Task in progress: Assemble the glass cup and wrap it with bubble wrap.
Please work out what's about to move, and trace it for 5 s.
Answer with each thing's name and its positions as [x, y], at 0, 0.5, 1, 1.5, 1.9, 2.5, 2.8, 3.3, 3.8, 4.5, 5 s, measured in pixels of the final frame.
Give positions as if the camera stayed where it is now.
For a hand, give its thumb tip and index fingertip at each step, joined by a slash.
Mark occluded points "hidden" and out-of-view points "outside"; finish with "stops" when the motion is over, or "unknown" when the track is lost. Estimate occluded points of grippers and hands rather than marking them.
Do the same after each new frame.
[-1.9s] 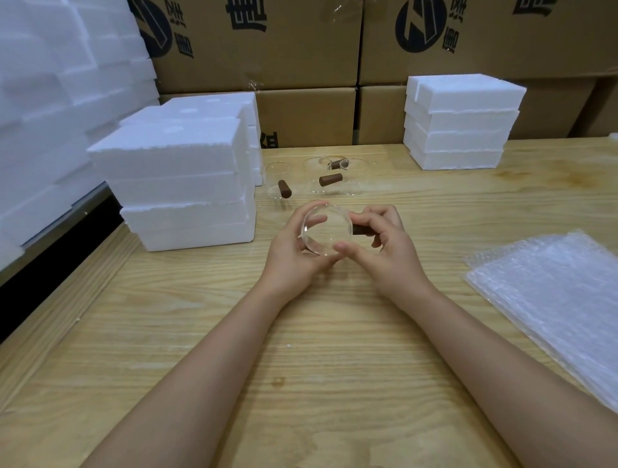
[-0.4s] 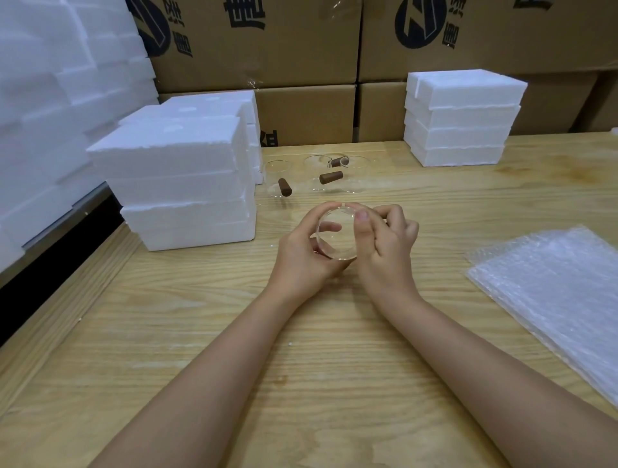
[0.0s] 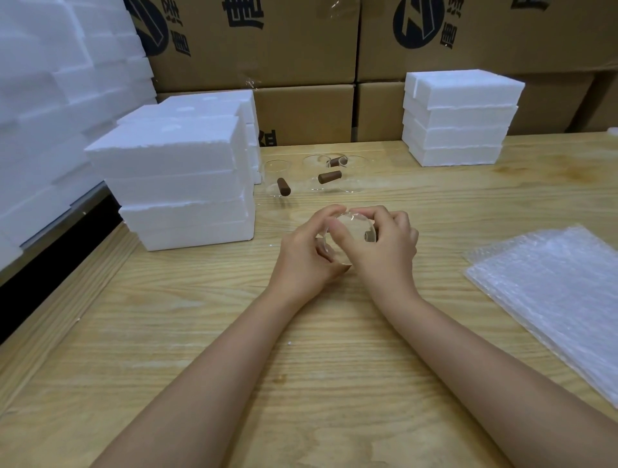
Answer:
glass cup with wooden handle: [345, 236] [337, 229] [338, 231] [339, 219] [337, 214] [336, 208] [338, 211] [344, 208] [342, 210] [355, 205] [351, 207]
left hand: [346, 264]/[348, 208] [353, 253]/[336, 202] [363, 247]/[340, 188] [325, 224]/[334, 220] [323, 226]/[329, 214] [325, 221]/[334, 214] [331, 222]/[330, 210] [331, 221]/[325, 201] [340, 230]/[326, 198] [345, 232]/[318, 182] [348, 236]/[330, 188]
right hand: [326, 220]/[344, 211] [312, 237]/[350, 198] [372, 209]/[365, 223] [368, 207]/[370, 207] [328, 225]/[361, 214] [351, 219]/[343, 213] [359, 208]/[375, 210] [349, 215]/[363, 204] [365, 209]/[353, 204] [381, 202]/[362, 203] [380, 204]/[366, 202]

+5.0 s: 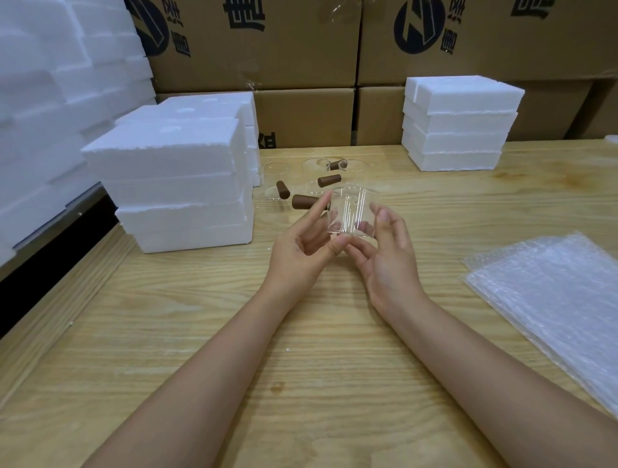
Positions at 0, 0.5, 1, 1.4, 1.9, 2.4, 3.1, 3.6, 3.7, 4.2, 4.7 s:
glass cup with wooden handle: [351, 211] [361, 211] [351, 216] [339, 215] [345, 214] [327, 218] [341, 232] [345, 236] [343, 237] [323, 231] [322, 231]
left hand: [348, 241]/[330, 192] [354, 246]/[347, 210] [354, 239]/[317, 186] [350, 237]/[322, 188] [360, 246]/[315, 180] [336, 220]/[332, 230] [350, 245]/[345, 225] [360, 264]/[341, 221] [355, 257]/[346, 224] [305, 208]/[330, 223] [303, 208]/[327, 224]
right hand: [380, 209]/[366, 206] [362, 211]/[368, 203] [363, 213]/[346, 217] [358, 213]/[351, 208] [350, 220]/[352, 211] [340, 220]/[343, 211] [389, 207]/[388, 236] [386, 207]/[386, 234] [382, 203]/[383, 229] [331, 237]/[324, 221] [327, 228]/[321, 231]

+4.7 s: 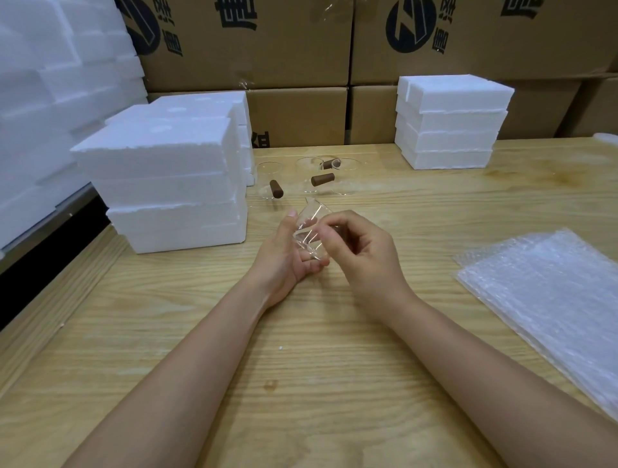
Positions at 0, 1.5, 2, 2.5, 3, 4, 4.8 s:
glass cup with wooden handle: [315, 230] [334, 233] [319, 227] [326, 227] [325, 229] [331, 228] [331, 233]
left hand: [296, 207]/[320, 223] [353, 260]/[326, 205] [340, 250]/[312, 200] [345, 250]/[315, 193] [341, 253]/[317, 205] [349, 256]/[323, 204] [344, 257]/[312, 212]
right hand: [318, 227]/[313, 229] [376, 225]/[371, 232] [351, 214]/[360, 219] [359, 222]/[358, 224] [357, 229]/[353, 222] [364, 222]/[369, 224] [360, 224]/[357, 220]

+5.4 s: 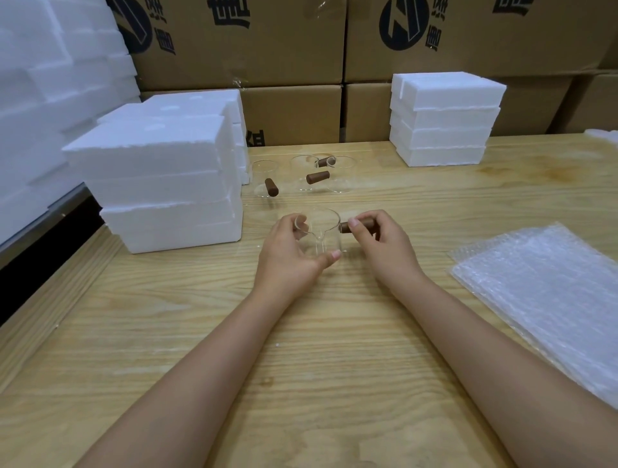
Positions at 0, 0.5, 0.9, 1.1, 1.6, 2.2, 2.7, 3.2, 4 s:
glass cup with wooden handle: [319, 234] [311, 236] [296, 232] [296, 232] [296, 232] [296, 232] [296, 232] [297, 230] [309, 196]
bubble wrap bag: [545, 291] [545, 291] [540, 293] [538, 290] [419, 191] [382, 261] [391, 274] [375, 271] [346, 251]
left hand: [339, 251]/[307, 214] [330, 255]/[297, 218] [315, 247]/[265, 201] [310, 238]/[264, 195] [295, 226]/[282, 190] [340, 244]/[346, 222] [348, 277]/[376, 271] [345, 274]/[365, 261] [322, 254]/[350, 232]
right hand: [349, 220]/[351, 224] [369, 212]/[380, 215] [508, 261]/[530, 271] [526, 266]/[527, 281] [473, 194]/[460, 193] [438, 218]/[431, 224] [326, 216]/[330, 206] [318, 213]/[325, 221] [335, 209]/[334, 222]

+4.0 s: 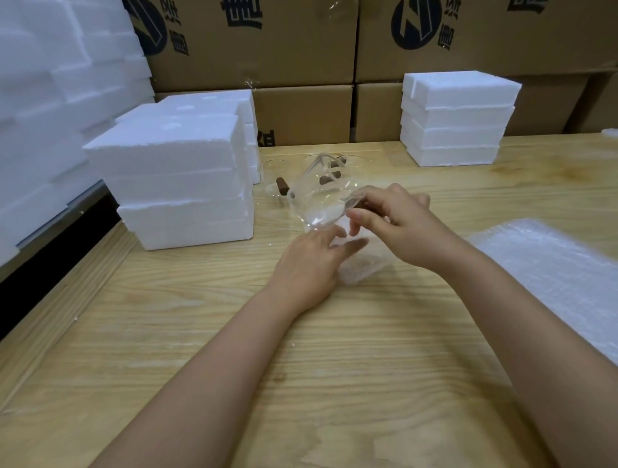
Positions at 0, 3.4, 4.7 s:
glass cup with wooden handle: [323, 193] [362, 221] [352, 235]
bubble wrap bag: [359, 249] [368, 216] [362, 200]
left hand: [334, 253]/[362, 231] [337, 221]/[331, 205] [335, 241]/[337, 225]
right hand: [348, 207]/[347, 221] [391, 214]/[384, 201] [393, 196]/[381, 201]

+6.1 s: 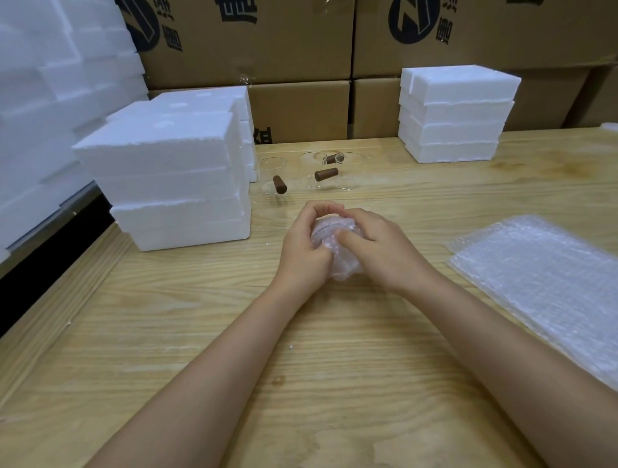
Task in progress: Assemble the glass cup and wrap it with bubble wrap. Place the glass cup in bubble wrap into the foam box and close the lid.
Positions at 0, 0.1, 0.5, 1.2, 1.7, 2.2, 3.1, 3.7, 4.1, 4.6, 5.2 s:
glass cup with wooden handle: [337, 246] [339, 247] [351, 248] [342, 247] [369, 243] [345, 220] [357, 237] stops
bubble wrap bag: [337, 246] [339, 247] [351, 248] [342, 247] [368, 243] [349, 219] [368, 238] stops
white foam box with lid: [462, 98] [462, 98] [462, 98] [462, 98] [462, 98] [462, 98] [462, 98] [462, 98] [469, 99] [461, 69] [390, 159]
left hand: [335, 246]/[344, 213] [333, 251]/[350, 207] [353, 252]/[365, 214] [335, 242]/[356, 216] [365, 272]/[366, 197] [352, 225]/[340, 215] [365, 192]/[342, 139] [418, 84]/[415, 89] [425, 83]/[427, 94] [395, 57]/[407, 65] [314, 145]/[337, 149]
right hand: [332, 232]/[329, 218] [340, 229]/[339, 211] [366, 231]/[353, 217] [344, 244]/[336, 216] [368, 231]/[371, 214] [375, 206]/[373, 207] [432, 175]/[431, 153] [548, 69]/[542, 86] [529, 79]/[509, 100] [535, 51]/[507, 69] [468, 136]/[447, 149]

